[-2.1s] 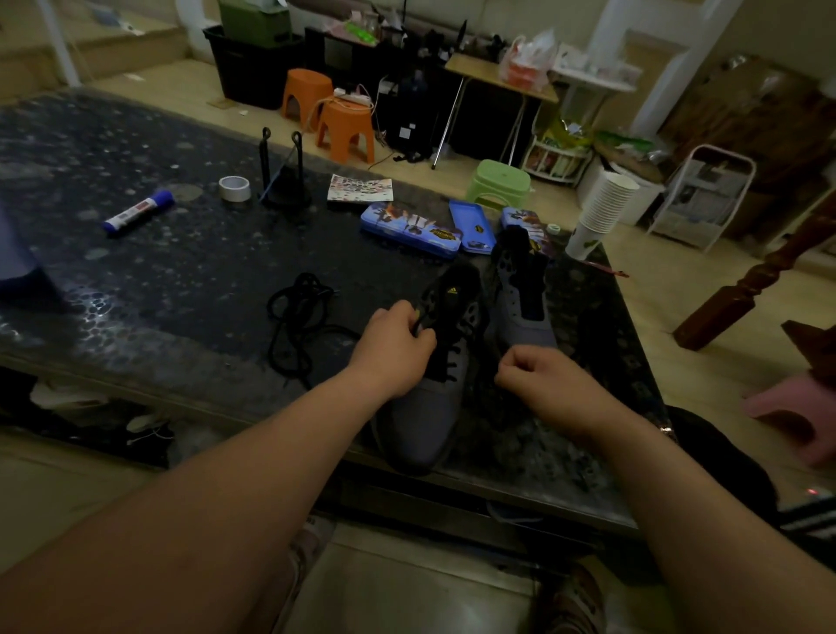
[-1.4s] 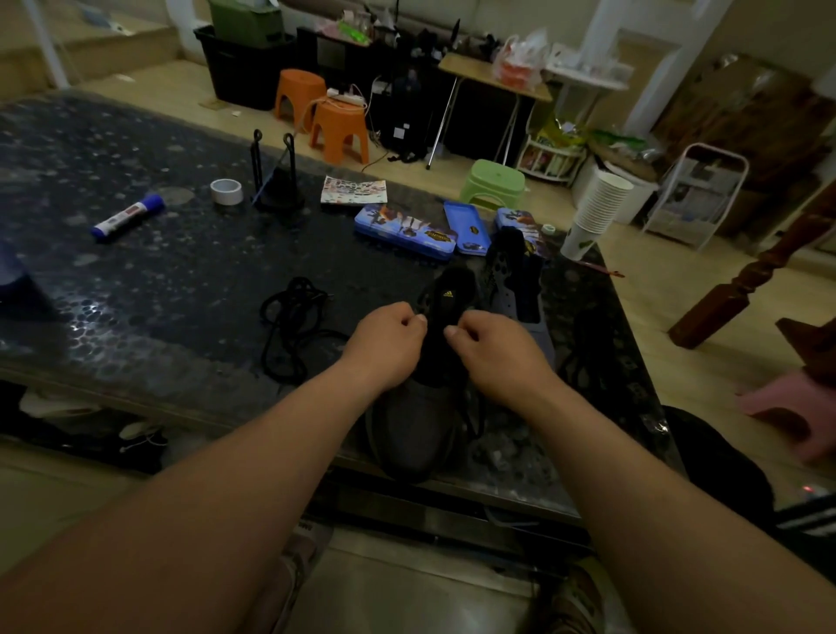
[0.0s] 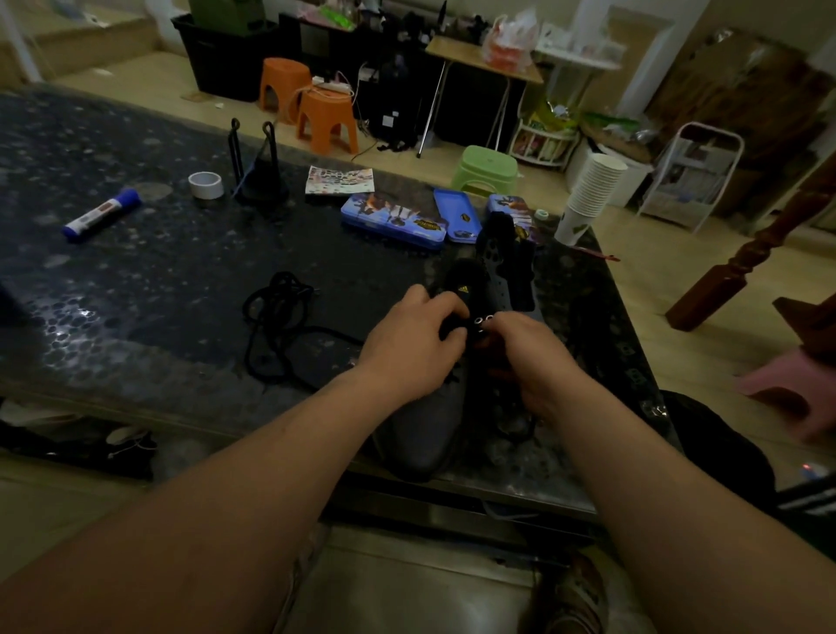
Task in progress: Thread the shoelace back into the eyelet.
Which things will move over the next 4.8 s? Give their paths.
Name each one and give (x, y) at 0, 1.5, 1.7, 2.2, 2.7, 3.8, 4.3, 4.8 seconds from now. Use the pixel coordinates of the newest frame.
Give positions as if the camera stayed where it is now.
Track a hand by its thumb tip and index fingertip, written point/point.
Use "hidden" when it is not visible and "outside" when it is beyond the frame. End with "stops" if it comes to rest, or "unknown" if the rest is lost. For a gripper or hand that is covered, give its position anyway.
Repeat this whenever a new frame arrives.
gray sneaker with yellow logo: (436, 390) (441, 408) (451, 379) (444, 378) (456, 380) (454, 382) (452, 406) (455, 376)
black shoelace: (460, 348) (459, 359) (469, 353) (457, 370) (478, 374) (467, 361) (486, 407) (471, 353)
left hand: (458, 330)/(464, 313) (472, 333)/(464, 353) (458, 360)/(448, 367) (465, 348)/(457, 369) (452, 360)/(454, 368) (471, 322)/(474, 325) (496, 371)/(490, 385) (463, 321)/(436, 325)
right hand: (484, 323)/(473, 332) (446, 383)/(451, 396) (482, 339)/(468, 358) (440, 404)/(439, 419) (483, 363)/(495, 372) (492, 333)/(487, 339) (505, 299)/(507, 317) (495, 319)/(485, 303)

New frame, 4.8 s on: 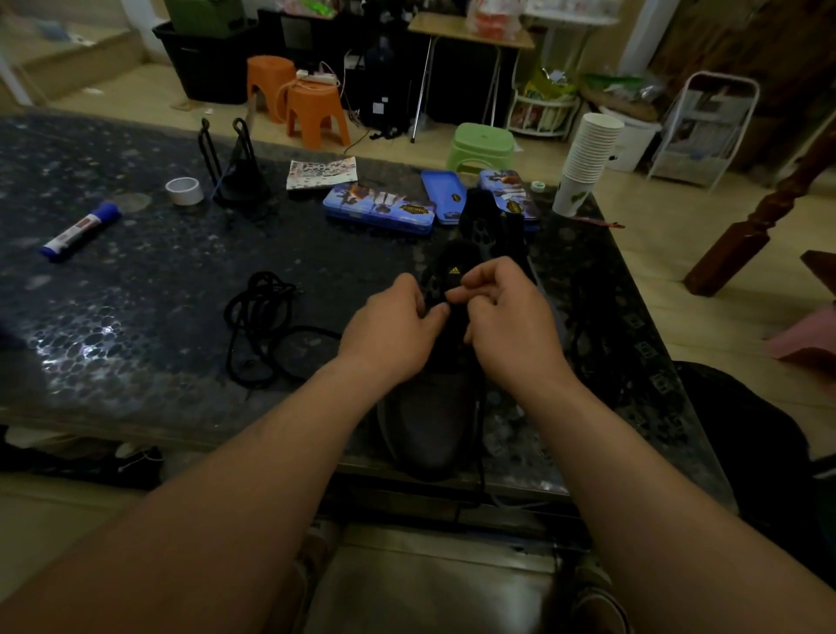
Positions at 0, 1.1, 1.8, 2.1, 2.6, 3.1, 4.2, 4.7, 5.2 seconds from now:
gray sneaker with yellow logo: (441, 366) (444, 368) (447, 369) (443, 379) (450, 384) (456, 362) (439, 363) (448, 372) (441, 372)
black shoelace: (455, 340) (440, 347) (436, 334) (436, 348) (461, 351) (466, 396) (447, 346) (459, 352) (463, 352)
left hand: (447, 306)/(418, 313) (435, 330)/(411, 325) (443, 334)/(410, 326) (438, 331)/(412, 340) (455, 333)/(446, 348) (448, 329)/(458, 364) (419, 291)/(408, 305) (462, 334)/(453, 302) (471, 326)/(468, 305)
right hand: (480, 302)/(465, 285) (434, 324)/(440, 313) (442, 304)/(440, 318) (439, 353)/(462, 366) (464, 340)/(442, 351) (466, 389)/(471, 404) (461, 304)/(463, 316) (460, 279)/(484, 309) (485, 298)/(474, 306)

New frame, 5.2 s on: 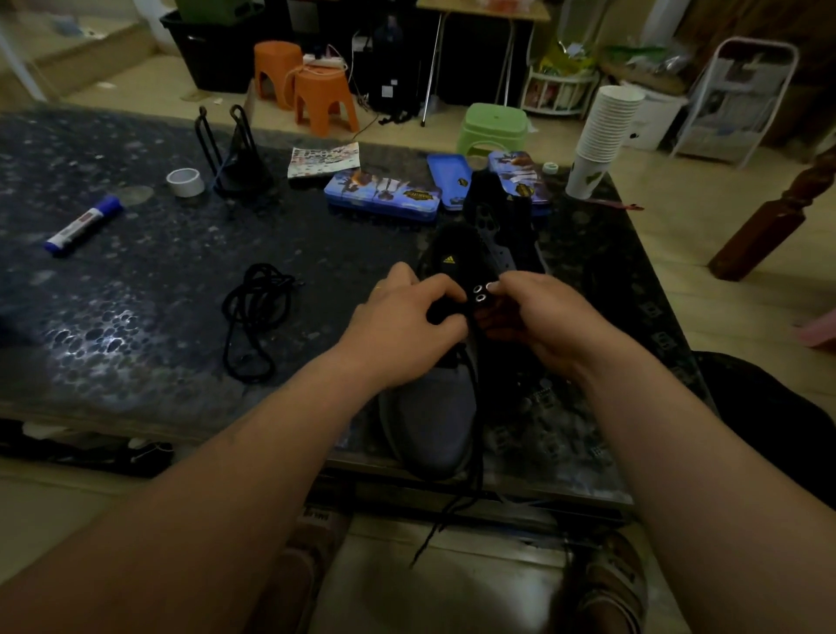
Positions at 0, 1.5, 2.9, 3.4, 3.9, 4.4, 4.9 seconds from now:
black shoelace: (462, 346) (448, 330) (462, 353) (455, 340) (449, 339) stops
left hand: (471, 319)/(469, 296) (439, 314)/(432, 312) (458, 312)/(458, 305) (447, 309)/(459, 290) (452, 304)/(437, 301) (436, 298)/(423, 281) (432, 327)/(424, 320)
right hand: (487, 289)/(476, 298) (465, 303)/(452, 294) (494, 347)/(476, 352) (461, 319)/(470, 329) (454, 332)/(472, 329) (471, 312)/(474, 341) (465, 333)/(469, 352)

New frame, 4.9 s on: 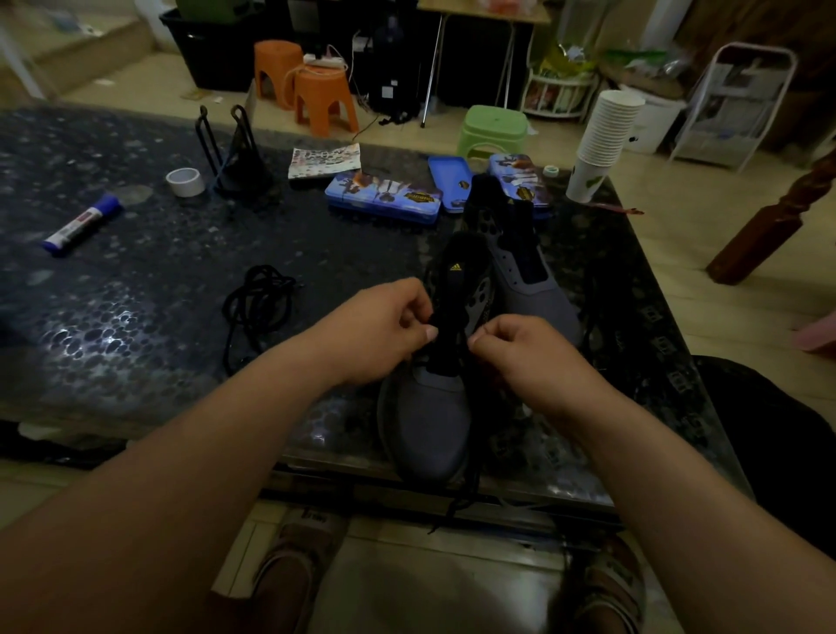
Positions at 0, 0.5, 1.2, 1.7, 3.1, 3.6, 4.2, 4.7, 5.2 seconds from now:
black shoelace: (449, 348) (450, 343) (444, 341) (446, 342) (447, 337) (436, 328) (423, 324) (435, 330) (439, 336)
left hand: (434, 330)/(426, 324) (429, 314)/(422, 322) (421, 320)/(411, 318) (433, 311)/(419, 317) (427, 311)/(422, 332) (383, 290)/(389, 321) (381, 266)/(385, 285) (409, 304)/(392, 322) (423, 313)/(397, 307)
right hand: (467, 337)/(471, 356) (468, 336)/(471, 348) (461, 299)/(485, 323) (481, 268)/(475, 319) (482, 306)/(478, 321) (484, 307)/(477, 322) (485, 307)/(486, 326) (489, 292)/(482, 318) (465, 304)/(473, 326)

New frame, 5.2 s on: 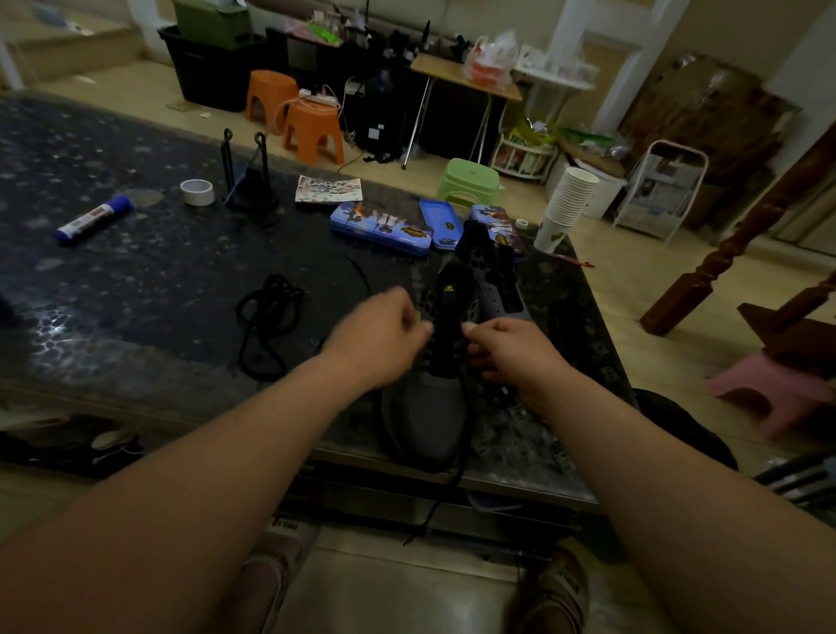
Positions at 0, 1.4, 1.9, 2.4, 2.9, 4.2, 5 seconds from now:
black shoelace: (440, 346) (455, 355) (452, 351) (455, 354) (449, 353) (487, 386) (470, 362)
left hand: (429, 326)/(407, 320) (445, 369)/(420, 328) (461, 397)/(411, 368) (451, 387)/(407, 334) (450, 383)/(404, 334) (454, 386)/(411, 352) (453, 388)/(410, 355)
right hand: (462, 322)/(467, 341) (459, 350)/(462, 363) (448, 344)/(469, 357) (454, 354)/(469, 372) (450, 342)/(467, 366) (491, 444)/(519, 451) (465, 359)/(478, 369)

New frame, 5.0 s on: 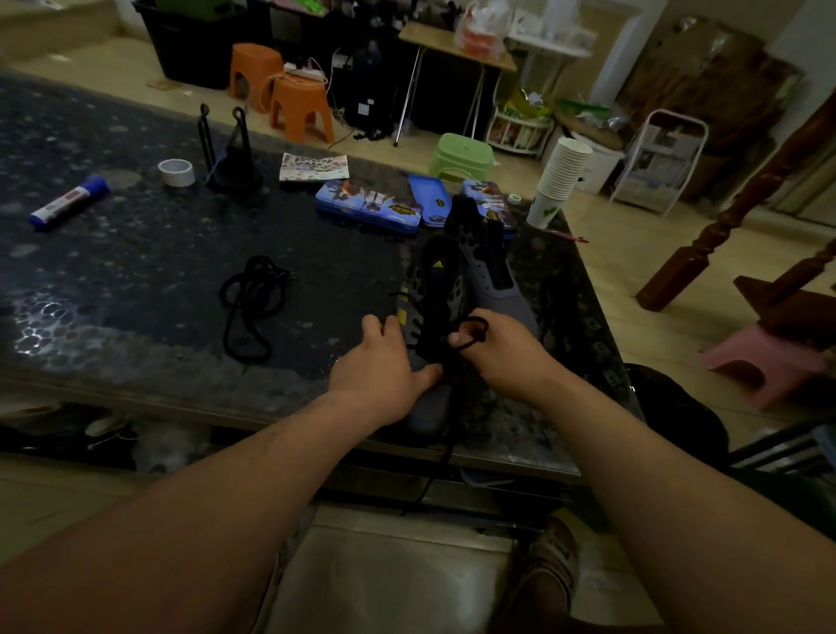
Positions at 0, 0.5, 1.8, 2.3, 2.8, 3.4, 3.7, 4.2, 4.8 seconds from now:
black shoelace: (457, 340) (507, 389) (460, 420) (454, 372) (450, 364) (454, 363) (450, 361) (447, 359) (459, 358)
left hand: (441, 366)/(398, 334) (442, 363)/(398, 332) (418, 337)/(400, 315) (419, 317)/(402, 324) (407, 322)/(405, 328) (409, 318)/(404, 321) (405, 315)/(406, 323) (394, 311)/(400, 315) (390, 319)/(397, 320)
right hand: (452, 337)/(466, 347) (526, 370)/(520, 365) (421, 308)/(439, 315) (449, 300)/(454, 326) (435, 296)/(450, 324) (439, 283)/(449, 326) (447, 289)/(450, 325) (451, 292)/(453, 327) (462, 312)/(461, 328)

